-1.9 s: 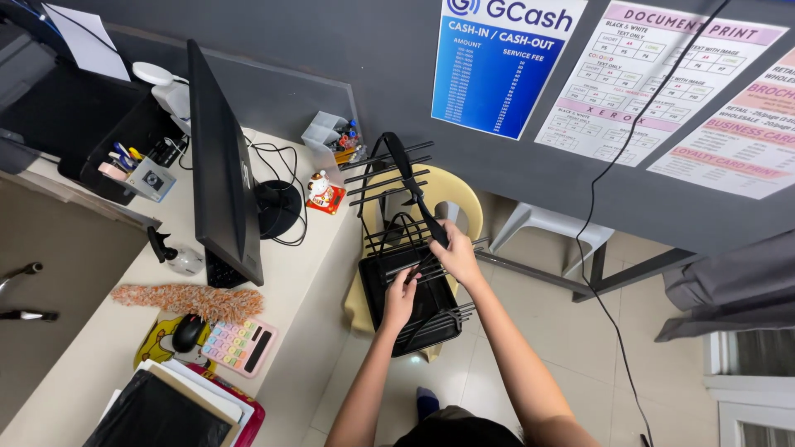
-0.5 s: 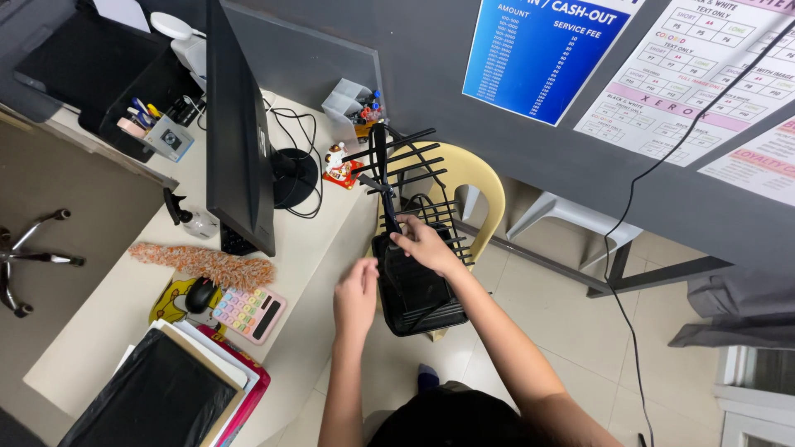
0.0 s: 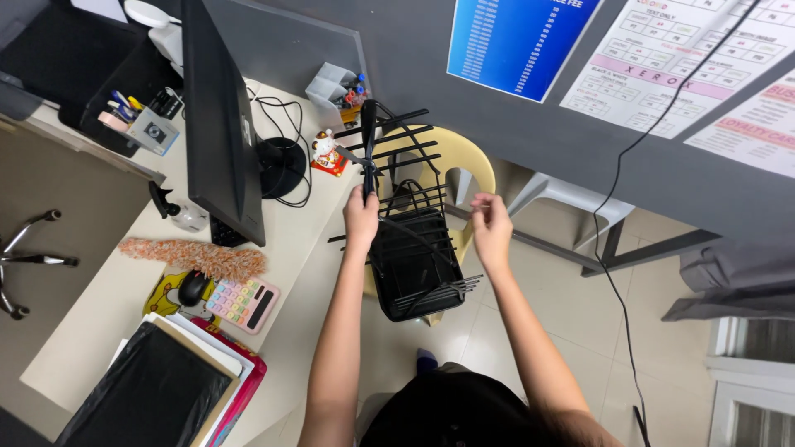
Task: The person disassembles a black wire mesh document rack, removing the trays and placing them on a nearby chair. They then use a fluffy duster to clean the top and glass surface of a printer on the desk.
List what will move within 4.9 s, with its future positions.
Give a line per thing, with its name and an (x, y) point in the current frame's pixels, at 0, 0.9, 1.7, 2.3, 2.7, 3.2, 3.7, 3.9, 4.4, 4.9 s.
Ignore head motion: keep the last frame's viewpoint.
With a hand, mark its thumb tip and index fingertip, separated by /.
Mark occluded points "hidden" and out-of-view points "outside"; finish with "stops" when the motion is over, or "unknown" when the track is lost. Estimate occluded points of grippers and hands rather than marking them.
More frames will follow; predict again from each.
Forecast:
black wire rack frame with tied strap: (388, 186) (374, 218) (306, 327) outside (384, 428) (396, 354) (406, 342) (407, 336) (410, 336) (421, 340)
black stacked trays with wire sides: (416, 263) (416, 263) (416, 263) (416, 263) (416, 263) (437, 251) (430, 252) (426, 249) (420, 265) (421, 264)
left hand: (374, 192)/(371, 187) (354, 237)/(357, 229) (275, 383)/(275, 359) outside outside (405, 382)/(397, 374) (414, 370)/(411, 366) (415, 364)/(410, 359) (417, 363)/(411, 358) (425, 369)/(421, 365)
right hand: (475, 208)/(473, 197) (450, 285)/(451, 275) (465, 327)/(459, 322) (463, 359)/(455, 357) (462, 350)/(453, 351) (456, 298)/(462, 296) (454, 298)/(463, 289) (451, 291)/(459, 285) (464, 281)/(468, 276) (474, 277)/(475, 265)

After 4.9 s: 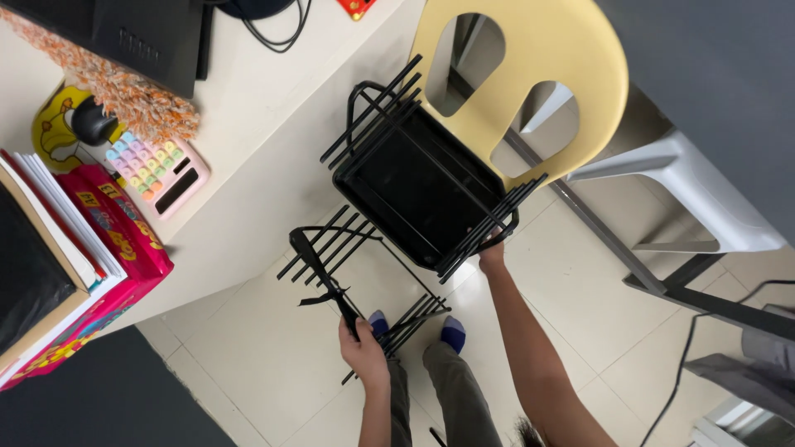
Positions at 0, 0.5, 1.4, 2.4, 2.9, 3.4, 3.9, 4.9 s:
black wire rack frame with tied strap: (363, 292) (341, 336) (455, 160) (494, 76) (576, 149) stops
black stacked trays with wire sides: (420, 186) (429, 214) stops
left hand: (358, 319)/(357, 310) (329, 379)/(333, 371) (743, 326)/(649, 195) (702, 68)/(631, 22) (629, 98)/(606, 78) (542, 227)/(529, 192) outside/(207, 438) outside
right hand: (476, 231)/(484, 218) (434, 357)/(435, 328) (587, 257)/(586, 248) (574, 145)/(574, 129) (686, 117)/(679, 118) (619, 244)/(604, 203) outside/(195, 436) outside

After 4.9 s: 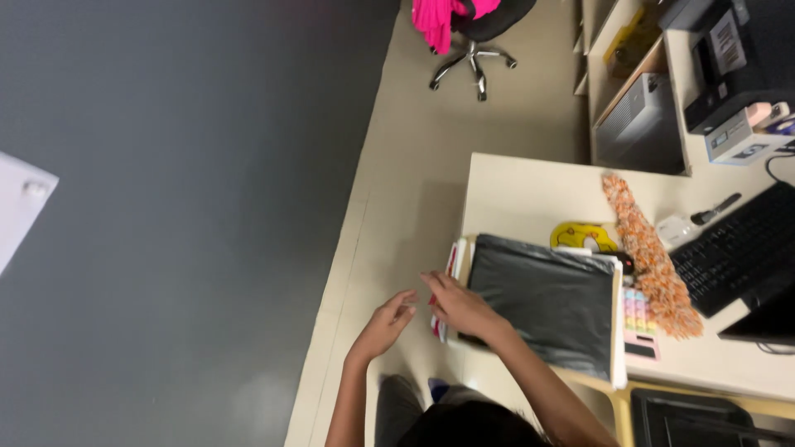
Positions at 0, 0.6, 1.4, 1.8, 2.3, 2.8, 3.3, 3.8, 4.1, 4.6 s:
fluffy orange duster: (650, 255) (650, 255) (650, 255) (650, 255) (650, 255) (650, 204) (714, 145) outside outside outside
left hand: (413, 308)/(413, 291) (398, 156)/(407, 150) (489, 29)/(499, 26) (547, 12)/(558, 17) (613, 57)/(631, 67) (620, 121)/(631, 133) (666, 90)/(685, 107) outside outside outside
right hand: (434, 305)/(425, 274) (416, 162)/(424, 135) (486, 36)/(498, 18) (540, 19)/(559, 8) (623, 70)/(631, 79) (622, 172)/(617, 183) (643, 110)/(657, 117) (714, 8)/(741, 9) outside/(770, 5) outside

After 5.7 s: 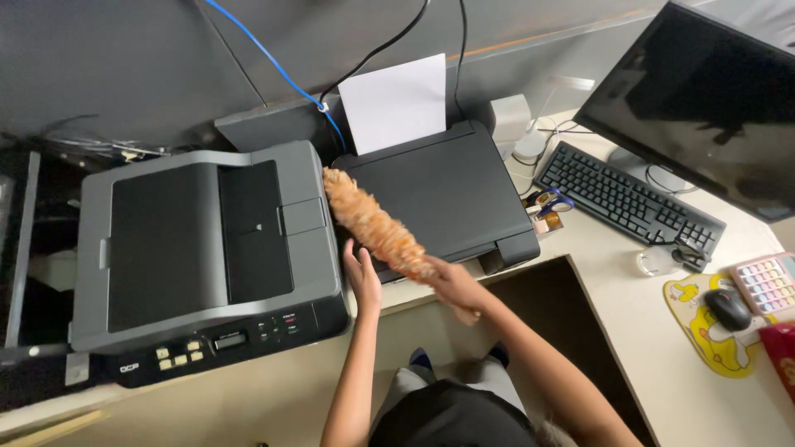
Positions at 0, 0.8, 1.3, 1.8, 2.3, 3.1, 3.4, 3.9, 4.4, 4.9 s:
fluffy orange duster: (388, 236) (512, 194) (504, 171) (458, 157) (424, 151) (535, 132) (528, 141) (530, 171) (445, 211) (418, 222)
left hand: (361, 251)/(352, 239) (425, 171)/(415, 149) (422, 181)/(410, 154) (392, 193)/(362, 180) (394, 191)/(364, 179) (410, 190)/(389, 171) (445, 184)/(425, 162) (439, 176)/(425, 151) (389, 187)/(377, 170) (376, 235)/(353, 219)
right hand: (428, 272)/(427, 248) (538, 249)/(545, 243) (557, 207)/(554, 196) (473, 160)/(474, 155) (460, 154)/(453, 152) (576, 121)/(567, 118) (562, 137)/(555, 132) (569, 190)/(567, 184) (497, 237)/(498, 227) (474, 258)/(467, 243)

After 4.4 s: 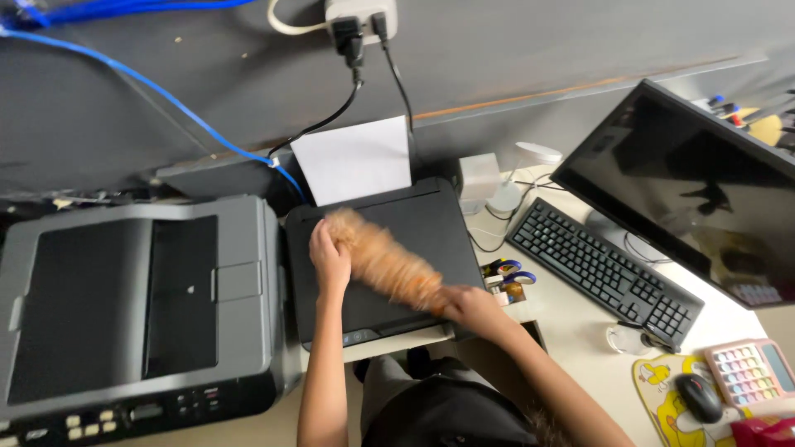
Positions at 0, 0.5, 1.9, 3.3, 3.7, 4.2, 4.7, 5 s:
fluffy orange duster: (397, 269) (366, 281) (489, 359) (364, 222) (348, 198) (348, 173) (378, 193) (405, 172)
black printer scanner lid: (385, 261) (385, 261) (376, 273) (362, 188) (341, 171) stops
left hand: (343, 238)/(330, 220) (319, 296)/(295, 278) (396, 315)/(392, 298) (320, 202)/(302, 169) (232, 181)/(211, 165) (241, 180)/(236, 165) (335, 254)/(313, 230) (359, 278)/(346, 253)
right hand: (450, 302)/(452, 290) (423, 323)/(418, 306) (496, 429)/(505, 398) (404, 289)/(401, 267) (407, 207)/(384, 193) (417, 203)/(399, 190) (444, 229)/(425, 212) (452, 237)/(444, 219)

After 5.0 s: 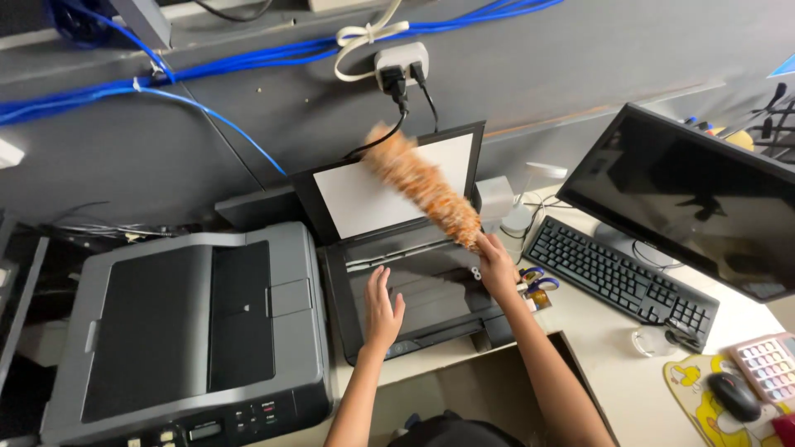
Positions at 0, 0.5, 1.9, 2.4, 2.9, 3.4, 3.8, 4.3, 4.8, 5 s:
fluffy orange duster: (432, 195) (420, 213) (390, 209) (410, 250) (478, 276) (466, 274) (463, 281) (468, 279) (557, 235) (541, 223)
left hand: (398, 294)/(386, 269) (395, 291)/(383, 266) (370, 260)/(370, 233) (392, 301)/(384, 275) (417, 292)/(422, 286) (395, 294)/(395, 283) (394, 297)/(395, 285) (418, 280)/(413, 253) (478, 245)/(464, 216) (466, 244)/(447, 220)
right hand: (479, 250)/(472, 234) (469, 284)/(463, 263) (466, 298)/(462, 279) (449, 302)/(442, 291) (468, 297)/(480, 271) (463, 286)/(459, 270) (470, 290)/(464, 278) (500, 285)/(471, 282) (538, 238)/(540, 234) (525, 225)/(532, 218)

